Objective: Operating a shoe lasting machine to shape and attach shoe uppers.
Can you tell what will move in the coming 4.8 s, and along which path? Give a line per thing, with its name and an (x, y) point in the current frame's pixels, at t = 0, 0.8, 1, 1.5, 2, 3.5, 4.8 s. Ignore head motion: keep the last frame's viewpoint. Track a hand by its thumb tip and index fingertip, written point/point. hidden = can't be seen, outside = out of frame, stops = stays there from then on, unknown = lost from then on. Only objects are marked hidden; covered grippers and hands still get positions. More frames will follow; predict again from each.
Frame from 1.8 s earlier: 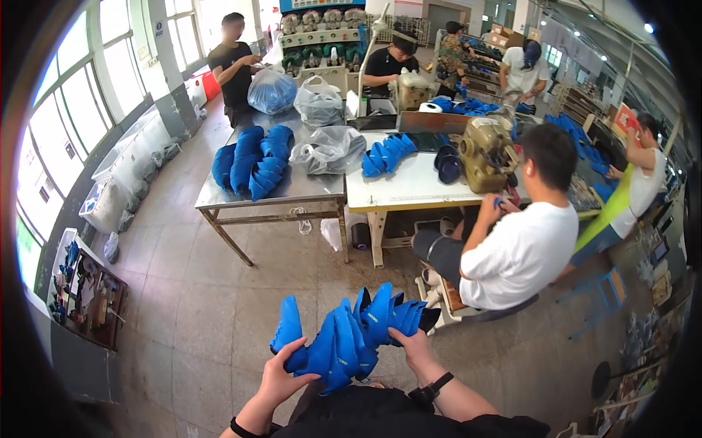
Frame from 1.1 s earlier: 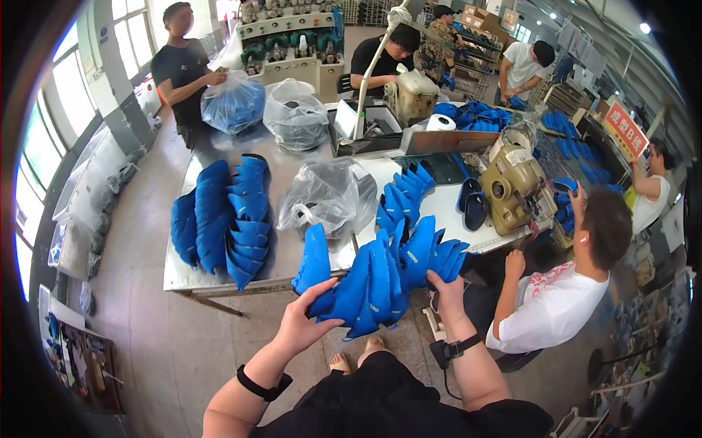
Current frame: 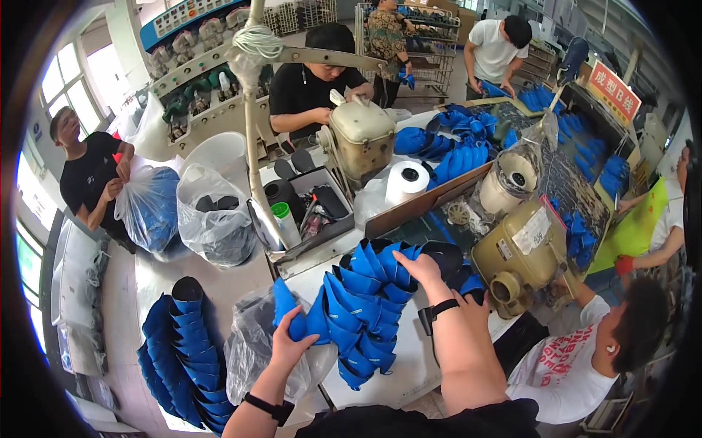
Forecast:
stack of blue shoe uppers: (365, 301) (366, 286) stops
small bunch of blue shoe uppers: (294, 310) (377, 346) (404, 331) (474, 115) (424, 140) hidden hidden
stack of blue shoe uppers with black soles: (200, 356) (200, 356) (200, 356) (200, 356) (200, 356) (200, 356) (236, 370)
left hand: (320, 337)/(301, 308) (351, 365)/(355, 330) (343, 357)/(347, 330) (323, 366)/(333, 352) (317, 383)/(325, 365) outside (252, 418)/(252, 402)
right hand: (393, 254)/(414, 273) (377, 338)/(360, 336) (422, 311)/(410, 306) (504, 135)/(498, 143) (396, 285)/(388, 291) (195, 362)/(198, 365) (225, 345)/(237, 335)

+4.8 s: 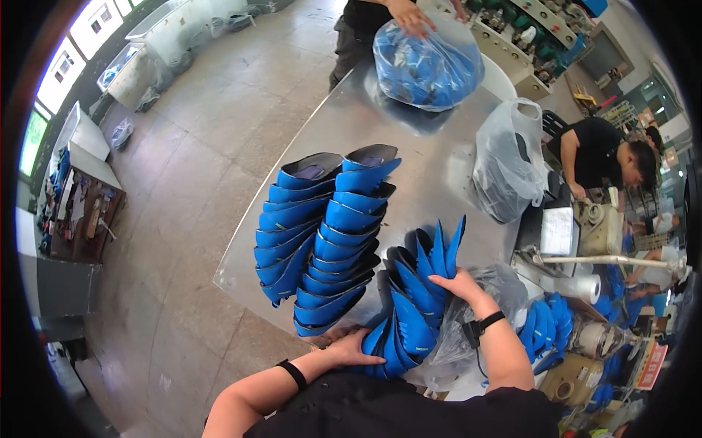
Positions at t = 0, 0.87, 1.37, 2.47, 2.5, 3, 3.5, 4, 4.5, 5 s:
stack of blue shoe uppers with black soles: (415, 307) (409, 296) (412, 283) (393, 300) (389, 300) (398, 351) outside outside outside outside
left hand: (381, 361)/(369, 330) (375, 357)/(363, 329) (375, 356)/(364, 329) (371, 352)/(376, 326) (371, 352)/(375, 326) (338, 386)/(362, 360) outside outside outside outside
right hand: (430, 278)/(433, 269) (418, 285)/(425, 268) (416, 282)/(422, 269) (399, 280)/(413, 286) (399, 282)/(414, 286) (404, 358)/(416, 360) outside outside outside outside

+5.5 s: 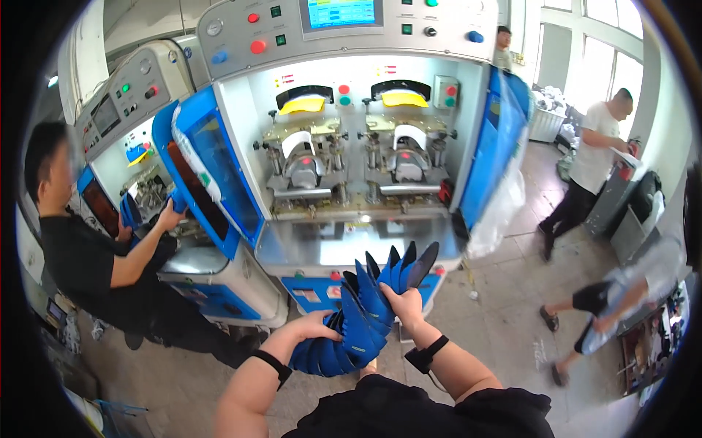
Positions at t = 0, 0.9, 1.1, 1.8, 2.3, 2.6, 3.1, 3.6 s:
stack of blue shoe uppers with black soles: (360, 320) (360, 250) stops
blue shoe upper: hidden (422, 234) (377, 206) (385, 122) (403, 89) stops
blue shoe upper: hidden (413, 230) (368, 202) (350, 165) (321, 190) (328, 178) (307, 132) (294, 90)
left hand: (344, 338)/(343, 316) (342, 226)/(341, 231) (353, 213)/(373, 230) (337, 174)/(348, 175) (305, 208)/(308, 203) (311, 199)/(315, 191) (305, 162)/(309, 154) (262, 212)/(266, 206)
right hand: (384, 286)/(396, 291) (416, 237)/(420, 238) (390, 219)/(384, 212) (393, 154)/(400, 138) (429, 100)/(435, 92) (442, 122)/(445, 113) (330, 170)/(327, 154) (303, 103)/(307, 91)

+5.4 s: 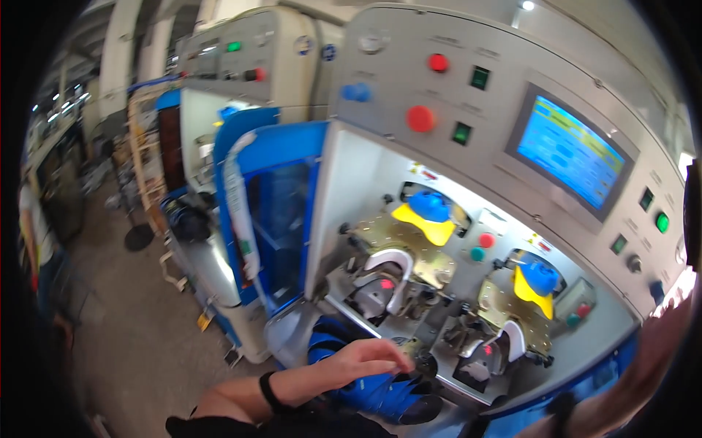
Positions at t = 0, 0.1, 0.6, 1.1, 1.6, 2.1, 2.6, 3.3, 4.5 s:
pink thermos bottle: hidden hidden (297, 379) (159, 412) (131, 420) outside hidden hidden hidden
steel thermos lid with black top: hidden hidden (314, 345) (193, 402) (114, 420) hidden outside outside outside
left hand: (392, 367)/(405, 362) (409, 383)/(436, 344) (322, 407)/(286, 361) outside/(206, 416) (156, 432)/(132, 397) unknown

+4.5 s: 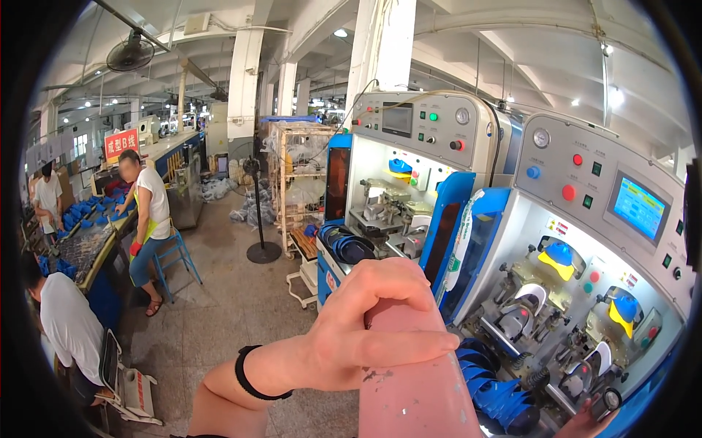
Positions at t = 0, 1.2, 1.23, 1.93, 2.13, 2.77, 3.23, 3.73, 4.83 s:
pink thermos bottle: (414, 367) (449, 356) (450, 356) (463, 351) (467, 349) (466, 353) (454, 403) (446, 423) outside
steel thermos lid with black top: (607, 404) (606, 400) (607, 400) (608, 400) (607, 400) (604, 400) (578, 386) (512, 390) (528, 419)
left hand: (424, 355)/(452, 343) (457, 338)/(492, 328) (457, 338)/(494, 327) unknown
right hand: (617, 410)/(615, 390) (616, 409)/(614, 390) (615, 409)/(614, 390) (617, 408)/(617, 388) (616, 409)/(617, 387) (611, 409)/(613, 389) (585, 393)/(592, 374) (515, 401)/(511, 366) outside/(517, 417)

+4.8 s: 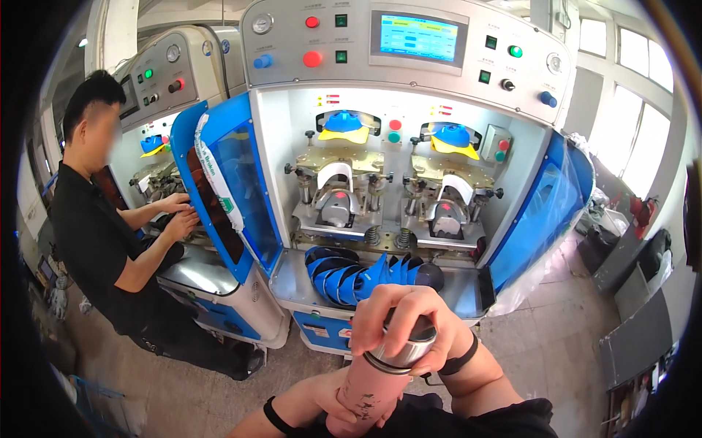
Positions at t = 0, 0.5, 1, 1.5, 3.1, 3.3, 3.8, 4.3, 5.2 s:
pink thermos bottle: (373, 389) (358, 328) (393, 333) (382, 310) (393, 306) (425, 300) (395, 232) outside hidden
steel thermos lid with black top: (406, 337) (387, 294) (425, 288) (408, 268) (454, 267) (456, 262) (380, 190) hidden hidden
left hand: (354, 422)/(399, 392) (372, 343)/(349, 317) (405, 368)/(395, 326) (401, 333)/(375, 307) (396, 341)/(407, 317) (440, 323)/(431, 281) (399, 255)/(379, 219) (398, 265)/(390, 246) (388, 271)/(378, 254)
right hand: (409, 371)/(387, 349) (373, 306)/(377, 270) (419, 304)/(397, 277) (419, 291)/(414, 232) (426, 293)/(450, 218) (436, 276)/(460, 222) (410, 273)/(411, 208) outside outside

